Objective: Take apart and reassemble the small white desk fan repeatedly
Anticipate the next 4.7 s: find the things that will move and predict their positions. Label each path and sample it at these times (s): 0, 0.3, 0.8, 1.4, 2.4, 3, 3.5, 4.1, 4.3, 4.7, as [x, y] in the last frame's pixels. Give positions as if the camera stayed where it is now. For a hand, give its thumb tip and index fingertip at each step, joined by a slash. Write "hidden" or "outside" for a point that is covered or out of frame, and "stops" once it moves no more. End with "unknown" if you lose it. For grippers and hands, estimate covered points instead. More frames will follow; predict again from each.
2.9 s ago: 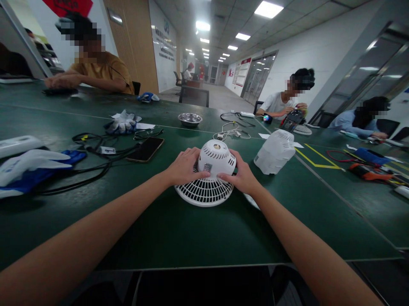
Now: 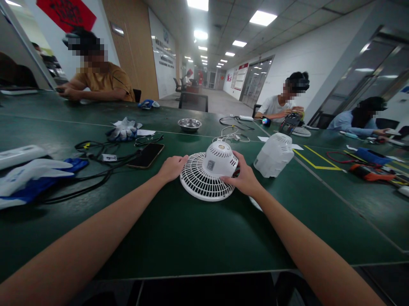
round white fan grille with motor: [207, 177] [211, 167] stops
small white vented motor cover: [220, 160] [230, 150] [229, 158] [249, 154] [249, 162] [249, 162] hidden hidden hidden hidden
large white plastic fan housing: [273, 156] [273, 156] [273, 156] [273, 156] [273, 150] [280, 137] [259, 145] [278, 147] stops
left hand: [190, 155]/[185, 169] [179, 145]/[185, 157] [197, 161]/[195, 161] stops
right hand: [223, 179]/[231, 151] [231, 166]/[237, 151] [232, 162]/[224, 164] [243, 161]/[255, 148] [260, 162]/[278, 157] [264, 149]/[284, 146] [247, 155]/[263, 151] [269, 154]/[289, 151] [270, 155]/[289, 152] [280, 150]/[299, 147]

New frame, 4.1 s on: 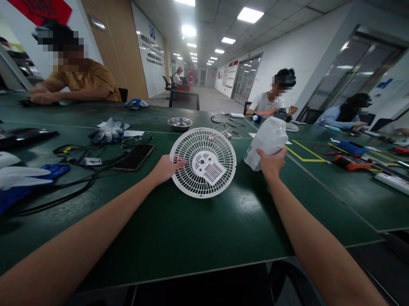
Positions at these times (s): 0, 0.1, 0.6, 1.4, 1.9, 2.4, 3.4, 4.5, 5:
round white fan grille with motor: [203, 163] [203, 163] [203, 163] [204, 163] [204, 163] [204, 163] [201, 161] [196, 178] [196, 178]
small white vented motor cover: hidden hidden hidden [239, 138] [227, 154] [226, 154] hidden [224, 153] [221, 150]
left hand: [186, 162]/[185, 164] [186, 162]/[185, 164] [186, 162]/[185, 163] [186, 162]/[185, 163] [187, 162]/[186, 164] [187, 162]/[185, 164] [162, 142]/[183, 159] [181, 158]/[185, 160] [181, 158]/[184, 160]
right hand: [259, 149]/[277, 146] [259, 150]/[278, 147] [268, 146]/[286, 141] [239, 152]/[254, 140] [229, 163]/[236, 159] unknown

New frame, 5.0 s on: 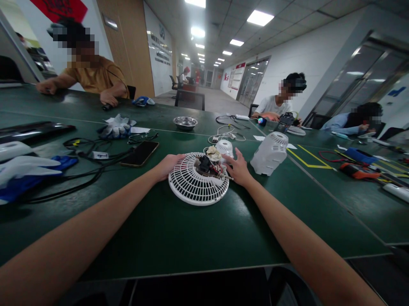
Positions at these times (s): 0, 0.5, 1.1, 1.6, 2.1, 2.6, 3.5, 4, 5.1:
round white fan grille with motor: [199, 178] [199, 178] [199, 177] [199, 179] [200, 181] [196, 190] [197, 188] [203, 183] [204, 183]
small white vented motor cover: [225, 151] [229, 155] [224, 155] [218, 155] [213, 160] [210, 165] stops
left hand: [186, 157]/[188, 160] [186, 157]/[189, 159] [186, 157]/[188, 159] [186, 157]/[187, 153] [202, 175]/[204, 152] [203, 181]/[205, 162] [204, 180]/[203, 162] [204, 181]/[201, 143] [206, 189]/[206, 149]
right hand: [225, 165]/[222, 155] [232, 165]/[236, 156] unknown

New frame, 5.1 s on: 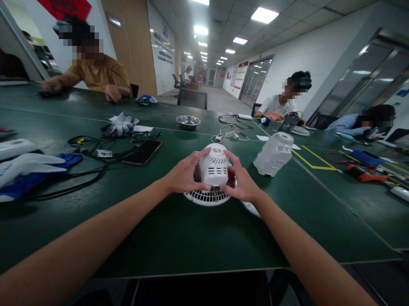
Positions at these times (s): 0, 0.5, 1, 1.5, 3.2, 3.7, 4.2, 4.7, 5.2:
round white fan grille with motor: [208, 183] [209, 180] [208, 177] [207, 174] [216, 163] [203, 155] stops
small white vented motor cover: [215, 166] [217, 163] [218, 161] [221, 158] hidden [245, 157] stops
left hand: [209, 188]/[210, 148] [208, 177]/[207, 145] [205, 168]/[205, 148] [185, 159]/[191, 154] [198, 168]/[198, 165] [190, 162]/[188, 159] stops
right hand: [219, 187]/[223, 151] [220, 181]/[228, 147] [220, 177]/[229, 146] [224, 176]/[232, 147] unknown

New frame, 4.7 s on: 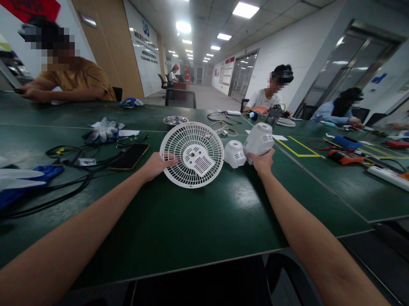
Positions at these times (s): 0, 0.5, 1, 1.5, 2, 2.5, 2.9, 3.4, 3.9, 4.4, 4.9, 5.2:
small white vented motor cover: [235, 154] [235, 154] hidden hidden hidden hidden hidden hidden hidden [272, 130] [253, 126] [228, 143]
large white plastic fan housing: [259, 143] [261, 139] [242, 138] [243, 138] [248, 136] [253, 136] [251, 138] [263, 139] [262, 139] [258, 148] stops
right hand: [249, 154]/[266, 148] [250, 150]/[268, 146] [237, 149]/[251, 143] [235, 150]/[248, 146] [239, 151]/[254, 145] [244, 148]/[260, 144] [241, 152]/[256, 149] [253, 150]/[272, 146] [261, 142]/[277, 138] [264, 143]/[284, 136] [248, 143]/[268, 131] [227, 154]/[238, 143]

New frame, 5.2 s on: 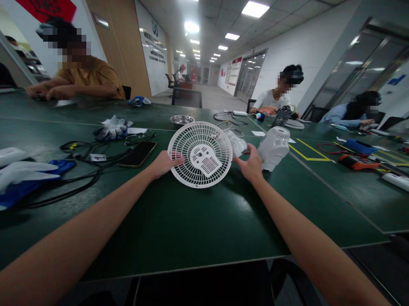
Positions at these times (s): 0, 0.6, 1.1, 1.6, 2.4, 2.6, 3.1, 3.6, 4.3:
round white fan grille with motor: [200, 155] [200, 155] [201, 155] [200, 154] [210, 150] [212, 149] [195, 175] stops
small white vented motor cover: [236, 144] [236, 152] [233, 154] [230, 151] [230, 151] [230, 151] [230, 151] [228, 152] [214, 149]
left hand: [185, 160]/[184, 159] [185, 160]/[184, 159] [185, 160]/[184, 159] [185, 160]/[184, 159] [187, 153]/[189, 158] [176, 143]/[187, 155] [182, 155]/[187, 158] [183, 155]/[187, 157] [190, 162]/[194, 156]
right hand: [234, 155]/[245, 144] [233, 163]/[241, 158] [236, 155]/[239, 152] [220, 160]/[213, 166] [227, 153]/[222, 153] [232, 152]/[232, 151] [213, 176]/[218, 157] [229, 161]/[235, 143] [222, 157]/[230, 143]

